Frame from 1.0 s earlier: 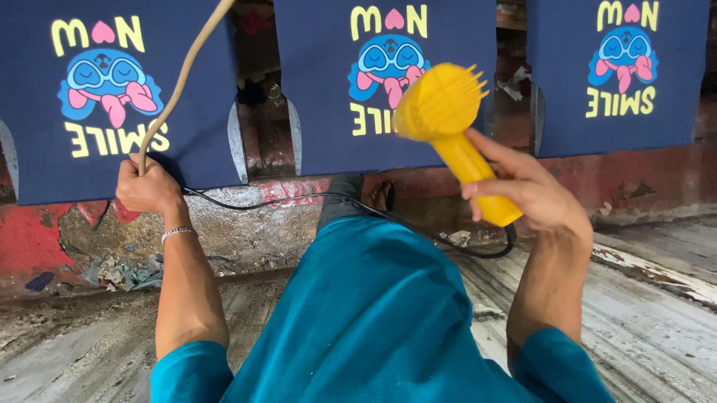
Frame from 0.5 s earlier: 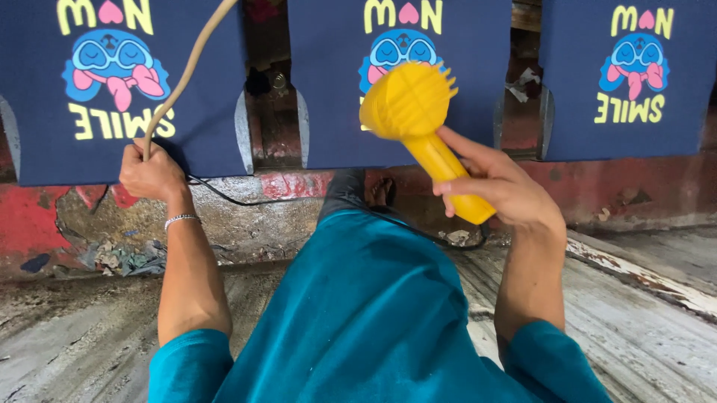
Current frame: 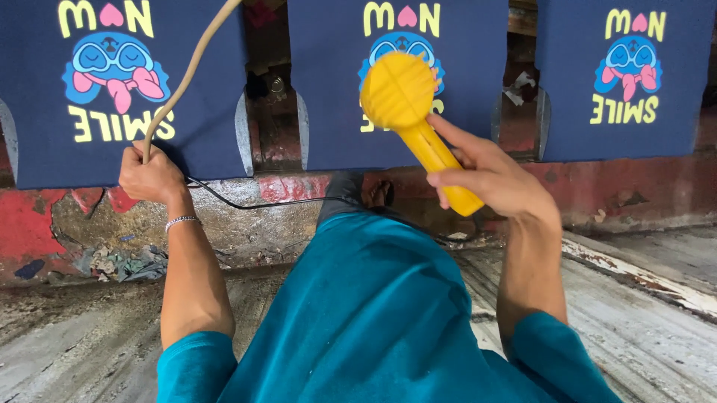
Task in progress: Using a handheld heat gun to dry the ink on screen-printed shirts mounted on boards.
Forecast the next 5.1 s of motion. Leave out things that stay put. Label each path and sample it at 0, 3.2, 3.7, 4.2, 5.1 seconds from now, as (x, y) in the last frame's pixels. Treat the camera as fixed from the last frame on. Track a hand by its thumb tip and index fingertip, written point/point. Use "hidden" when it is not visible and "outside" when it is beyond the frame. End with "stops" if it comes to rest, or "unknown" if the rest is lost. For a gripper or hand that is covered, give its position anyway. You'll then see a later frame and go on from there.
yellow heat gun: (409, 112) hidden hidden (408, 308) (321, 195)
beige power cable: (188, 74) hidden hidden (372, 128) (484, 13)
right hand: (430, 184)/(418, 116) outside outside outside (360, 230)/(367, 226)

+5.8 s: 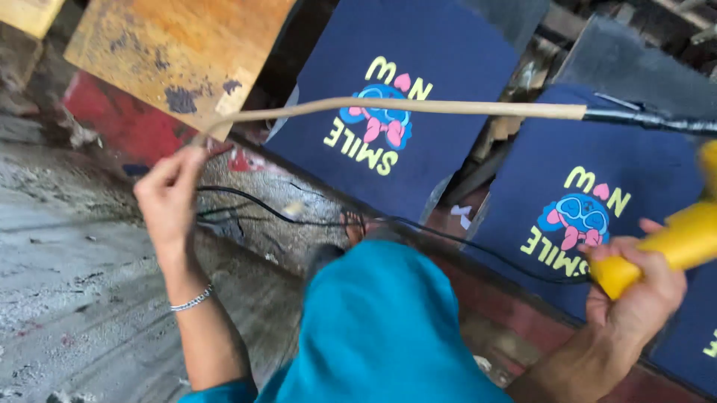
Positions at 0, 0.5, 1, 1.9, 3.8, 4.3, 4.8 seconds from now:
yellow heat gun: (678, 241) (416, 71) (375, 13) (360, 18) (432, 40) (440, 50) (462, 52)
beige power cable: (392, 105) (271, 85) (273, 86) outside hidden (241, 311) (227, 303)
left hand: (204, 152)/(208, 144) (35, 124)/(23, 120) (11, 60)/(11, 68) outside unknown
right hand: (626, 250)/(643, 224) (403, 144)/(406, 120) (353, 78)/(359, 77) (340, 72)/(377, 42) (443, 94)/(450, 47) (454, 107)/(455, 60) (469, 111)/(475, 63)

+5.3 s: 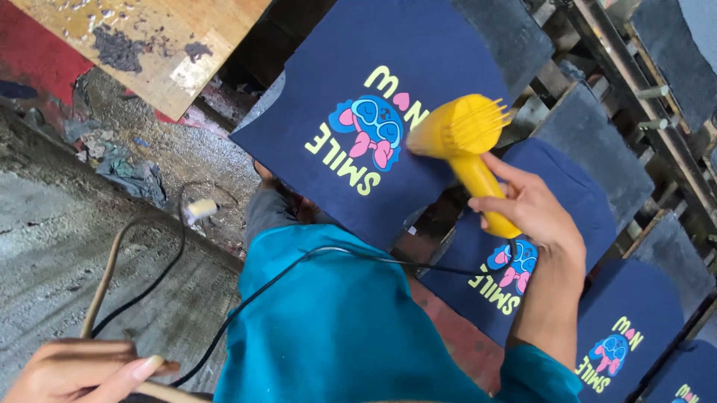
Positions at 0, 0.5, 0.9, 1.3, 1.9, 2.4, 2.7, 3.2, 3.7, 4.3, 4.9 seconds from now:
yellow heat gun: (466, 140) (447, 103) (373, 90) (397, 105) (389, 124) (409, 151) (414, 149) (434, 179) (403, 179) (416, 217) (414, 197)
beige power cable: (168, 393) (167, 393) (167, 391) (204, 393) outside outside outside outside outside (295, 392) outside
left hand: (159, 367)/(182, 369) (144, 363)/(177, 352) (127, 355)/(165, 337) (129, 362)/(161, 334) (155, 387)/(187, 358) (165, 399)/(196, 371) (168, 393)/(198, 364) (171, 383)/(202, 358) (177, 384)/(205, 369) (154, 357)/(185, 343) (53, 347)/(93, 334)
right hand: (471, 201)/(474, 145) (454, 170)/(460, 115) (393, 162)/(382, 101) (410, 175)/(400, 115) (406, 194)/(398, 133) (422, 217)/(412, 155) (422, 219)/(420, 158) (445, 240)/(438, 184) (423, 244)/(412, 190) (430, 273)/(419, 221) (403, 263)/(421, 212)

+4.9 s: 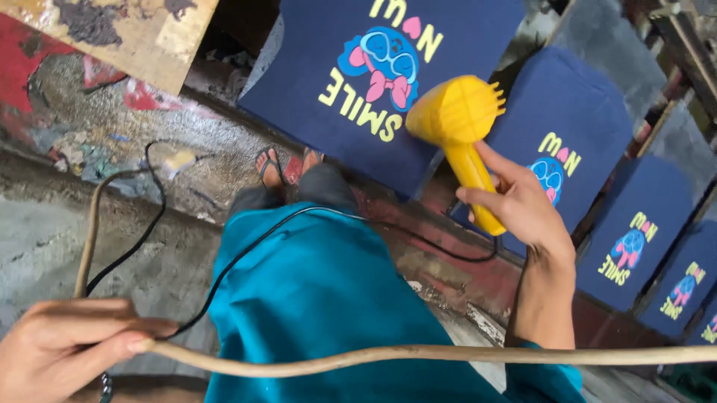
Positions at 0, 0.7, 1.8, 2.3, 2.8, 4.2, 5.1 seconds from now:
yellow heat gun: (459, 125) (430, 109) (377, 108) (356, 72) (433, 67) (481, 18) outside
beige power cable: (325, 363) (280, 367) (272, 355) (278, 357) (296, 321) (343, 207) (334, 210)
left hand: (149, 343)/(178, 324) (93, 350)/(108, 341) (99, 363)/(110, 333) (106, 369)/(117, 342) (123, 339)/(135, 320) (177, 187)/(192, 176) (163, 181)/(182, 150)
right hand: (460, 195)/(466, 141) (426, 179)/(440, 124) (388, 175)/(392, 112) (369, 151)/(378, 84) (424, 141)/(444, 83) (476, 90)/(487, 39) (467, 55)/outside

